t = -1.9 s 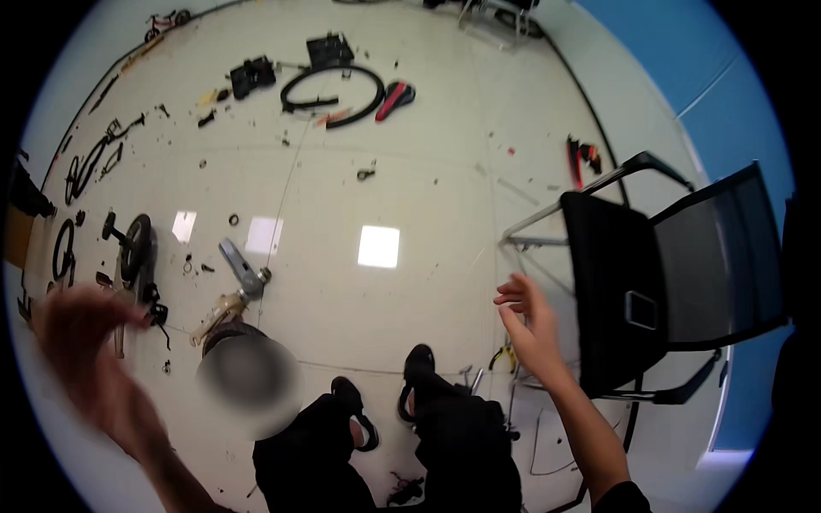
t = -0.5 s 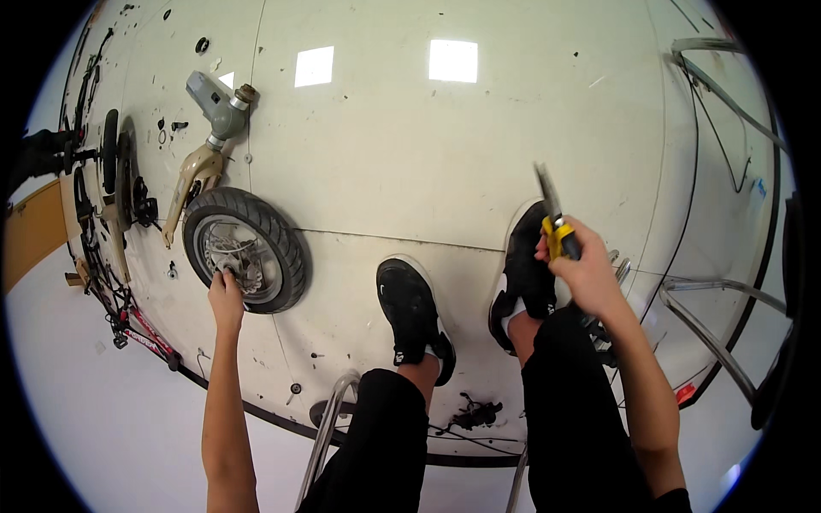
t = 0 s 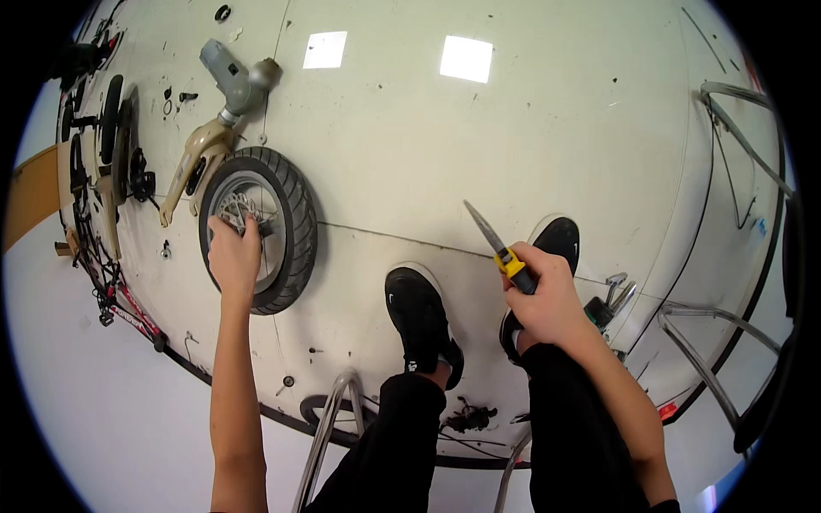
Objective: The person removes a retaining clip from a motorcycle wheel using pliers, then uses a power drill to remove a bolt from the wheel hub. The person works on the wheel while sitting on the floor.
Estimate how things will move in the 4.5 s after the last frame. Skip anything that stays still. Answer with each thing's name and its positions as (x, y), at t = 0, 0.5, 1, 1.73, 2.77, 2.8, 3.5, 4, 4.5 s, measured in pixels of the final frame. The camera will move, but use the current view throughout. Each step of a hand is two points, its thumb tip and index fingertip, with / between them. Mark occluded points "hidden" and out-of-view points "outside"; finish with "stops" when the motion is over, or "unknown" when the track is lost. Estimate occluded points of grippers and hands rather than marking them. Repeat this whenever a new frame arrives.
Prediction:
small wheel with black tire and brake disc: (258, 231) (257, 245) (257, 245) (396, 210) (457, 184) (456, 185) (446, 185) (449, 187) (454, 185)
yellow-handled needle-nose pliers: (505, 255) (514, 273) (501, 302) (482, 310) (504, 305) (504, 304) (601, 244) (538, 257) (518, 253)
thin wire ring: (235, 218) (185, 213) hidden hidden hidden hidden hidden (331, 131) (341, 146)
small silver metal sleeve: hidden hidden (252, 300) (375, 302) (455, 286) (453, 284) (576, 199) (569, 203) (569, 203)
left hand: (245, 219)/(229, 233) (173, 245)/(167, 231) (192, 277)/(206, 280) (313, 232)/(297, 261) (380, 216)/(346, 261) (379, 216)/(345, 260) (340, 170)/(327, 184) (400, 139)/(344, 125) (417, 136)/(361, 123)
right hand: (511, 291)/(509, 273) (516, 298)/(514, 283) (513, 323)/(507, 314) (498, 336)/(506, 312) (536, 332)/(541, 307) (534, 329)/(539, 304) (609, 277)/(613, 257) (545, 290)/(538, 283) (543, 288)/(549, 285)

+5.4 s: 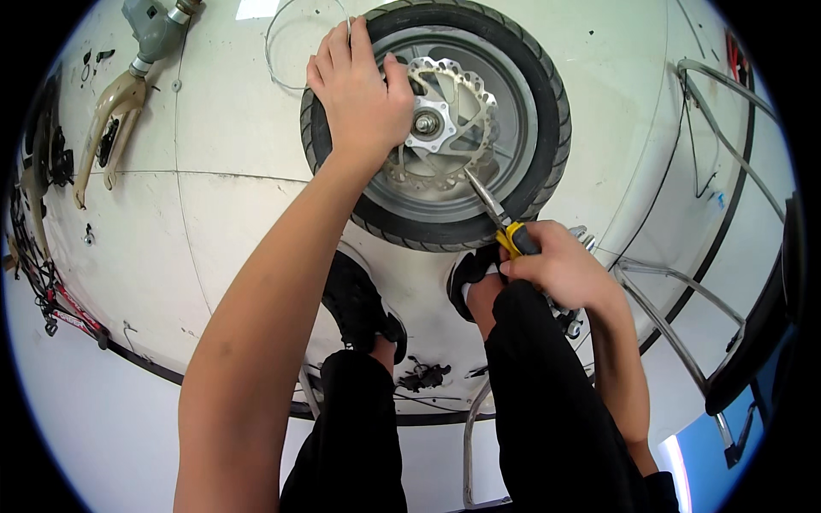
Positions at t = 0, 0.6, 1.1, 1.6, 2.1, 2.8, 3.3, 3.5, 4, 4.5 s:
yellow-handled needle-nose pliers: (503, 224) (490, 236) (522, 185) (491, 147) (495, 140) (493, 119) (495, 132) (491, 147) (492, 105) (493, 160)
right hand: (512, 271)/(516, 265) (487, 272)/(481, 276) (541, 228)/(558, 204) (521, 181)/(522, 148) (533, 172)/(528, 139) (544, 135)/(523, 102) (534, 159)/(525, 126) (520, 176)/(521, 144) (545, 111)/(520, 84) (521, 192)/(527, 162)

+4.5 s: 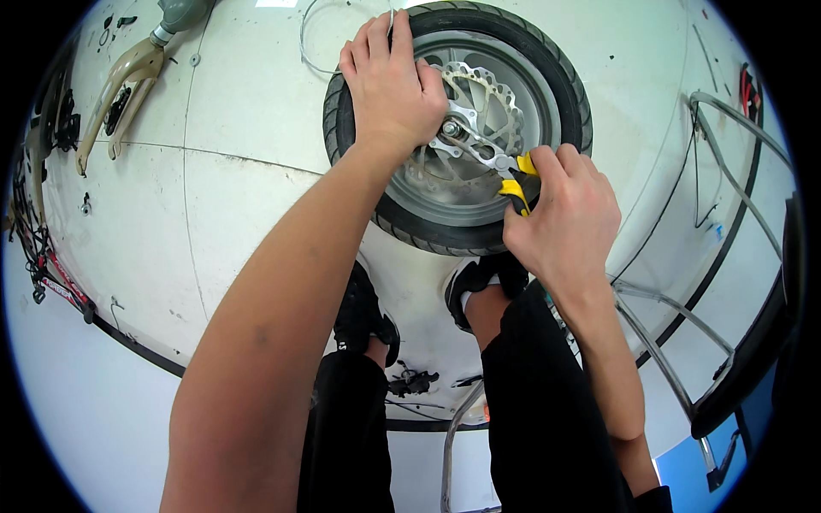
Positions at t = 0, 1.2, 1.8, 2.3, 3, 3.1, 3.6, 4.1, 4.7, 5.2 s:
small wheel with black tire and brake disc: (457, 128) (468, 131) (476, 147) (477, 148) (726, 103) (717, 96) (626, 22) outside (333, 31) (390, 82)
yellow-handled needle-nose pliers: (508, 169) (513, 172) (565, 229) (606, 203) hidden hidden hidden (690, 174) (549, 150) (518, 192)
thin wire ring: (345, 32) (373, 20) (414, 16) (419, 15) (350, 66) (310, 119) (256, 122) (215, 174) hidden hidden
left hand: (424, 63)/(403, 16) (441, 63)/(431, 15) (469, 73)/(473, 28) (478, 71)/(471, 23) (333, 68)/(342, 64) (269, 81)/(287, 69) (287, 107)/(327, 85) (191, 138)/(218, 120) (245, 81)/(218, 82) (301, 158)/(285, 141)
right hand: (532, 203)/(541, 174) (527, 210)/(542, 191) (555, 271)/(573, 256) (599, 184)/(587, 188) (762, 289)/(789, 246) (767, 251)/(781, 224) (719, 101)/(754, 109) (632, 182)/(666, 144) (542, 167)/(521, 138) (492, 201)/(486, 199)

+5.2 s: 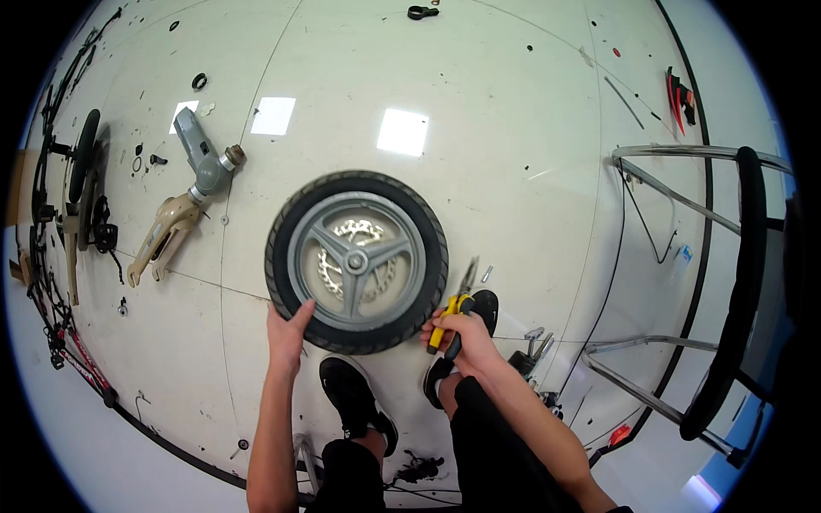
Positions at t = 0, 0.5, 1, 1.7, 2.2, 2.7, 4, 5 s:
small wheel with black tire and brake disc: (357, 262) (366, 283) (368, 277) (362, 281) (366, 280) (366, 278) hidden (367, 297)
yellow-handled needle-nose pliers: (458, 308) (415, 320) (397, 307) (394, 312) (390, 343) (374, 333) (378, 353) (379, 357)
thin wire ring: hidden (259, 252) (277, 251) (278, 250) (279, 252) (277, 249) hidden (282, 257)
left hand: (311, 303)/(298, 289) (334, 285)/(288, 256) (328, 275)/(287, 256) stops
right hand: (439, 319)/(437, 317) (429, 343)/(438, 322) (422, 336)/(427, 307) (415, 334)/(420, 311) (393, 368)/(389, 367) (388, 347)/(376, 358) (382, 364)/(377, 371) (373, 360)/(374, 367)

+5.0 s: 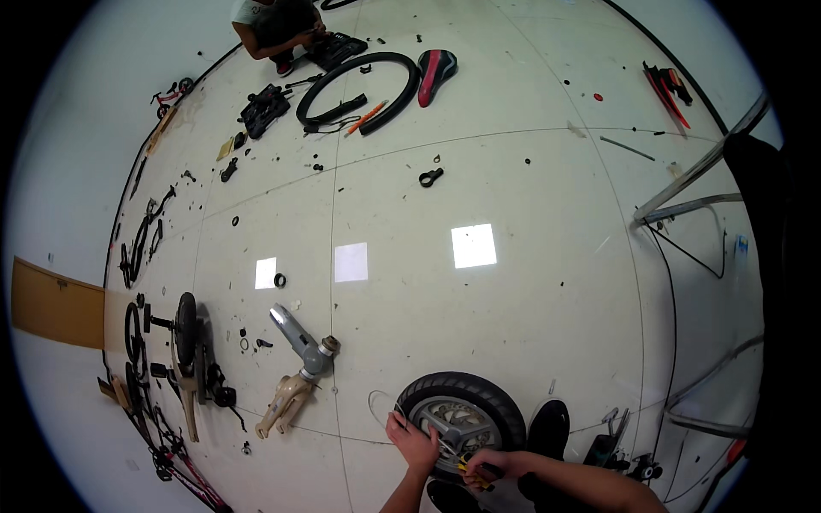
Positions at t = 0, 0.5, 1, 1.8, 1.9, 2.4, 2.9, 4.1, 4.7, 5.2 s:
small wheel with black tire and brake disc: (459, 427) (465, 432) (469, 434) (475, 444) (463, 453) (475, 478) (475, 478) (475, 478) (475, 478) (480, 462)
yellow-handled needle-nose pliers: (473, 469) (472, 463) (479, 464) (498, 474) (496, 466) (698, 451) hidden hidden (575, 437) (536, 484)
thin wire ring: (386, 409) (392, 410) (397, 408) (398, 414) (382, 432) outside hidden hidden outside (431, 393)
left hand: (432, 426)/(397, 412) (435, 427)/(403, 412) (438, 429)/(409, 413) (430, 444)/(398, 420) (412, 452)/(387, 434) outside unknown
right hand: (469, 472)/(470, 478) (475, 470)/(477, 479) (478, 469)/(484, 474) (511, 476)/(492, 490) (502, 470)/(489, 476) (679, 486)/(672, 455) unknown

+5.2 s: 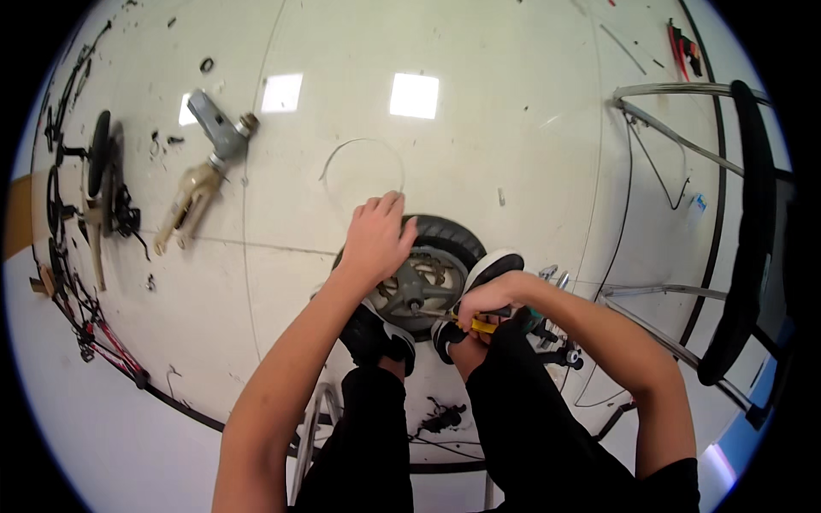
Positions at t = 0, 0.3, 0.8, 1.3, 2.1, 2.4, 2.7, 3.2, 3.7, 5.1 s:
yellow-handled needle-nose pliers: (472, 323) (465, 320) (466, 311) (463, 311) (461, 313) (455, 314) (458, 308) (452, 310) (443, 314) (431, 252)
thin wire ring: (363, 177) (378, 196) (379, 198) (380, 198) (379, 199) (380, 198) (380, 199) (383, 197) (379, 200) (338, 230)
left hand: (404, 218)/(395, 202) (415, 218)/(401, 224) (415, 215)/(401, 222) (414, 215)/(404, 219) (413, 215)/(403, 218) (413, 215)/(403, 218) (414, 215)/(403, 219) (414, 213)/(405, 216) (416, 215)/(402, 218) (405, 260)/(393, 234)
right hand: (464, 330)/(476, 336) (471, 332)/(480, 341) (477, 323)/(490, 329) (473, 321)/(487, 326) (472, 322)/(489, 322) (477, 322)/(492, 314) (480, 319)/(498, 318) (474, 319)/(491, 318) (464, 326)/(467, 317) (432, 301)/(434, 276)

